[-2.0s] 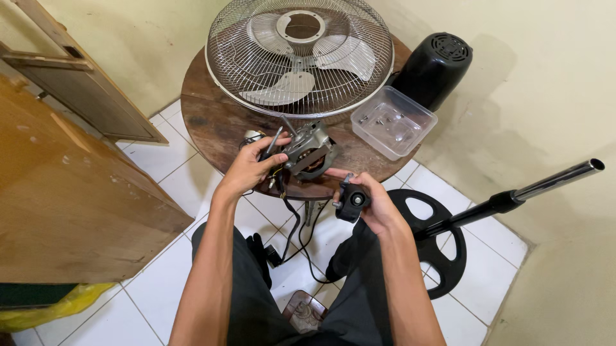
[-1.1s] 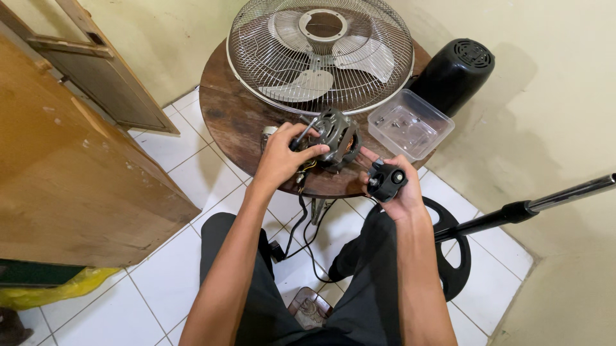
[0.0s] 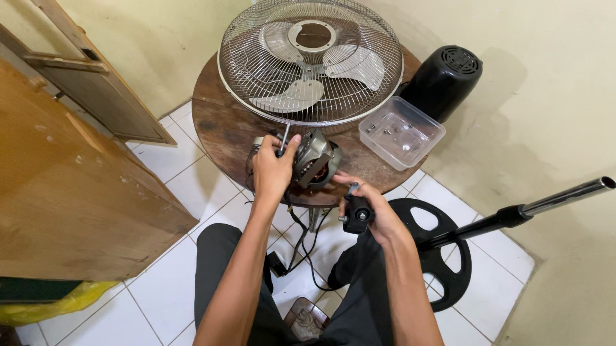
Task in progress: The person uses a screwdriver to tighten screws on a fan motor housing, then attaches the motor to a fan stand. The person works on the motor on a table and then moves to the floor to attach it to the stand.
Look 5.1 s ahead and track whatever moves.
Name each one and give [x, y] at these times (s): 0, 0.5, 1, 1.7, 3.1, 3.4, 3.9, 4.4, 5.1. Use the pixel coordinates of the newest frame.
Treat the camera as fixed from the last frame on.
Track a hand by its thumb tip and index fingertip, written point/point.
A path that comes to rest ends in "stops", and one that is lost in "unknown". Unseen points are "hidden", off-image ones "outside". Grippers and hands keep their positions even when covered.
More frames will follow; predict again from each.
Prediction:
metal fan motor: [315, 161] [312, 161] [323, 165] [337, 158] [326, 155] [324, 156] [323, 165] stops
black fan neck bracket: [357, 212] [354, 197] [357, 202] [369, 193] [358, 177] [352, 182] [349, 192] [349, 192] [349, 199]
black-handled screwdriver: [282, 146] [278, 137] [296, 139] [314, 138] [294, 137] [286, 152] [276, 162] [279, 164] [276, 169]
left hand: [297, 138]/[284, 153] [291, 131]/[277, 142] [311, 141]/[295, 146] [334, 142]/[320, 136] [307, 137]/[303, 141] [303, 146]/[304, 145] [294, 160]/[298, 160] [297, 164]/[297, 165] [295, 171]/[293, 163]
right hand: [357, 188]/[335, 179] [351, 177]/[333, 169] [351, 180]/[342, 184] [362, 173]/[350, 170] [356, 145]/[350, 155] [346, 149]/[343, 149] [340, 160]/[341, 140] [344, 147]/[341, 138] [352, 172]/[349, 161]

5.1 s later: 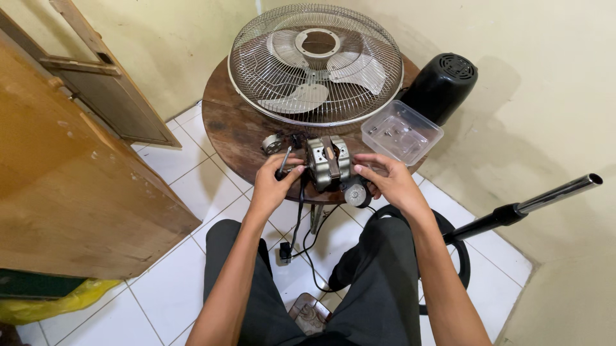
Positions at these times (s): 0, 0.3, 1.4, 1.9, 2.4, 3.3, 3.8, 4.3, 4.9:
black fan neck bracket: [356, 191] [356, 193] [330, 121] [336, 133] [337, 139] [336, 139] [335, 139] [334, 139] [355, 126]
black-handled screwdriver: [283, 166] [278, 163] [300, 116] [329, 126] [319, 131] [317, 134] [313, 138] [298, 140] [322, 136]
left hand: [301, 168]/[299, 161] [299, 165]/[295, 154] [330, 134]/[326, 99] [338, 142]/[343, 117] [334, 144]/[338, 122] [335, 148]/[336, 119] [334, 155]/[332, 117] [325, 153]/[313, 111] [345, 141]/[337, 114]
right hand: [357, 169]/[353, 159] [362, 180]/[360, 171] [359, 127]/[349, 114] [342, 159]/[347, 138] [344, 162]/[348, 147] [337, 161]/[345, 139] [334, 161]/[345, 139] [332, 168]/[348, 138] [350, 154]/[353, 139]

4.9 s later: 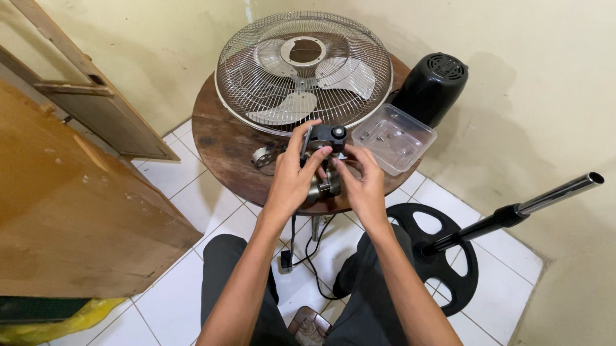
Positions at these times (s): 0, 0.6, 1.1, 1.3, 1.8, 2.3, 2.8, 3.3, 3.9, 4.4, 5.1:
black fan neck bracket: [329, 139] [351, 80] [353, 89] [352, 91] [350, 96] [343, 94] [325, 104] [330, 125] [316, 150] [310, 153] [303, 151]
black-handled screwdriver: [305, 147] [330, 89] [333, 95] [332, 96] [330, 101] [322, 100] [305, 114] [307, 131] [291, 158] [286, 160] [278, 160]
small screw: hidden hidden hidden hidden hidden hidden [370, 133] [355, 149] [342, 157] [334, 163] [326, 162]
left hand: [328, 150]/[319, 123] [354, 84]/[343, 66] [356, 93]/[343, 77] [355, 94]/[342, 78] [354, 99]/[341, 82] [346, 96]/[335, 80] [330, 108]/[321, 92] [333, 131]/[324, 111] [321, 159]/[307, 135] [317, 161]/[300, 140] [308, 160]/[290, 141]
right hand: [336, 162]/[339, 146] [374, 126]/[370, 114] [377, 138]/[372, 130] [373, 139]/[369, 129] [370, 134]/[364, 125] [362, 139]/[370, 134] [376, 130]/[368, 126] [364, 150]/[356, 140] [350, 158]/[343, 150] [340, 166]/[335, 156] [336, 169]/[330, 157]

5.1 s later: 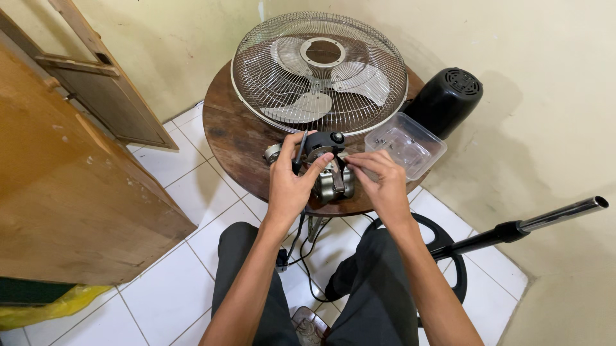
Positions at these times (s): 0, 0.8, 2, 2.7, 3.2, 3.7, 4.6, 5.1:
black fan neck bracket: [325, 147] [326, 147] [334, 149] [337, 147] [334, 149] [334, 146] [339, 147] [339, 151]
black-handled screwdriver: [299, 154] [300, 155] [311, 159] [314, 155] [321, 159] [328, 158] [336, 152] [335, 151]
left hand: [330, 156]/[313, 136] [332, 156]/[315, 136] [343, 161]/[324, 149] [348, 158]/[324, 148] [349, 159]/[324, 150] [354, 155]/[319, 146] [365, 154]/[325, 138] [362, 152]/[334, 136]

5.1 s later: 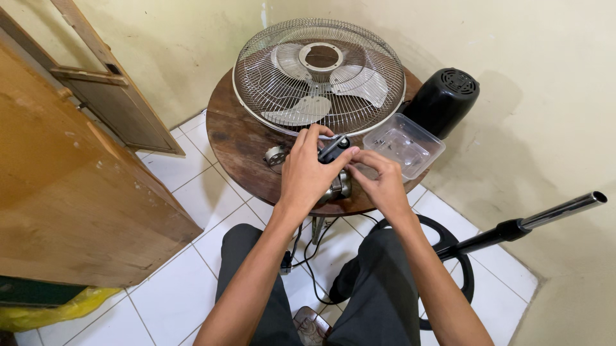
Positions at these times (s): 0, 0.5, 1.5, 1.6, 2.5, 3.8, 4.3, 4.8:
black fan neck bracket: [334, 150] [335, 153] [338, 147] [337, 150] [339, 146] [352, 141] stops
black-handled screwdriver: [330, 150] [331, 151] [335, 132] [335, 136] [336, 138] [326, 159] [330, 156] [337, 133]
left hand: [356, 151]/[329, 136] [356, 151]/[339, 139] [354, 153]/[343, 120] [356, 172]/[341, 131] [321, 143]/[338, 132] [319, 168]/[324, 158] [319, 161]/[326, 153] [326, 153]/[330, 151]
right hand: [350, 168]/[350, 155] [351, 169]/[350, 157] [350, 164]/[350, 153] [352, 165]/[349, 154] [344, 162]/[356, 138] stops

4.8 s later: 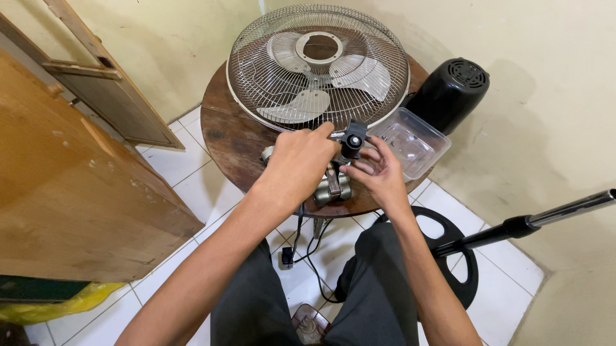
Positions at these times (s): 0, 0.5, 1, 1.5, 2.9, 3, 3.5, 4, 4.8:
black fan neck bracket: [352, 140] [350, 139] [360, 145] [366, 143] [371, 136] [371, 136] [368, 146] [358, 142] [361, 141]
black-handled screwdriver: [335, 136] [337, 125] [334, 133] [341, 136] hidden hidden [315, 121] [328, 124] [340, 120]
left hand: [324, 158]/[328, 155] [326, 163]/[326, 151] [345, 151]/[334, 132] [351, 145]/[342, 124] [344, 162]/[350, 152] [340, 154]/[349, 140] [320, 101]/[328, 102] [333, 105]/[339, 105] [364, 124]/[378, 106]
right hand: [345, 169]/[359, 136] [350, 167]/[361, 133] [351, 170]/[357, 144] [355, 167]/[361, 144] [359, 157]/[364, 139] [360, 156]/[364, 139] [350, 167]/[359, 148] stops

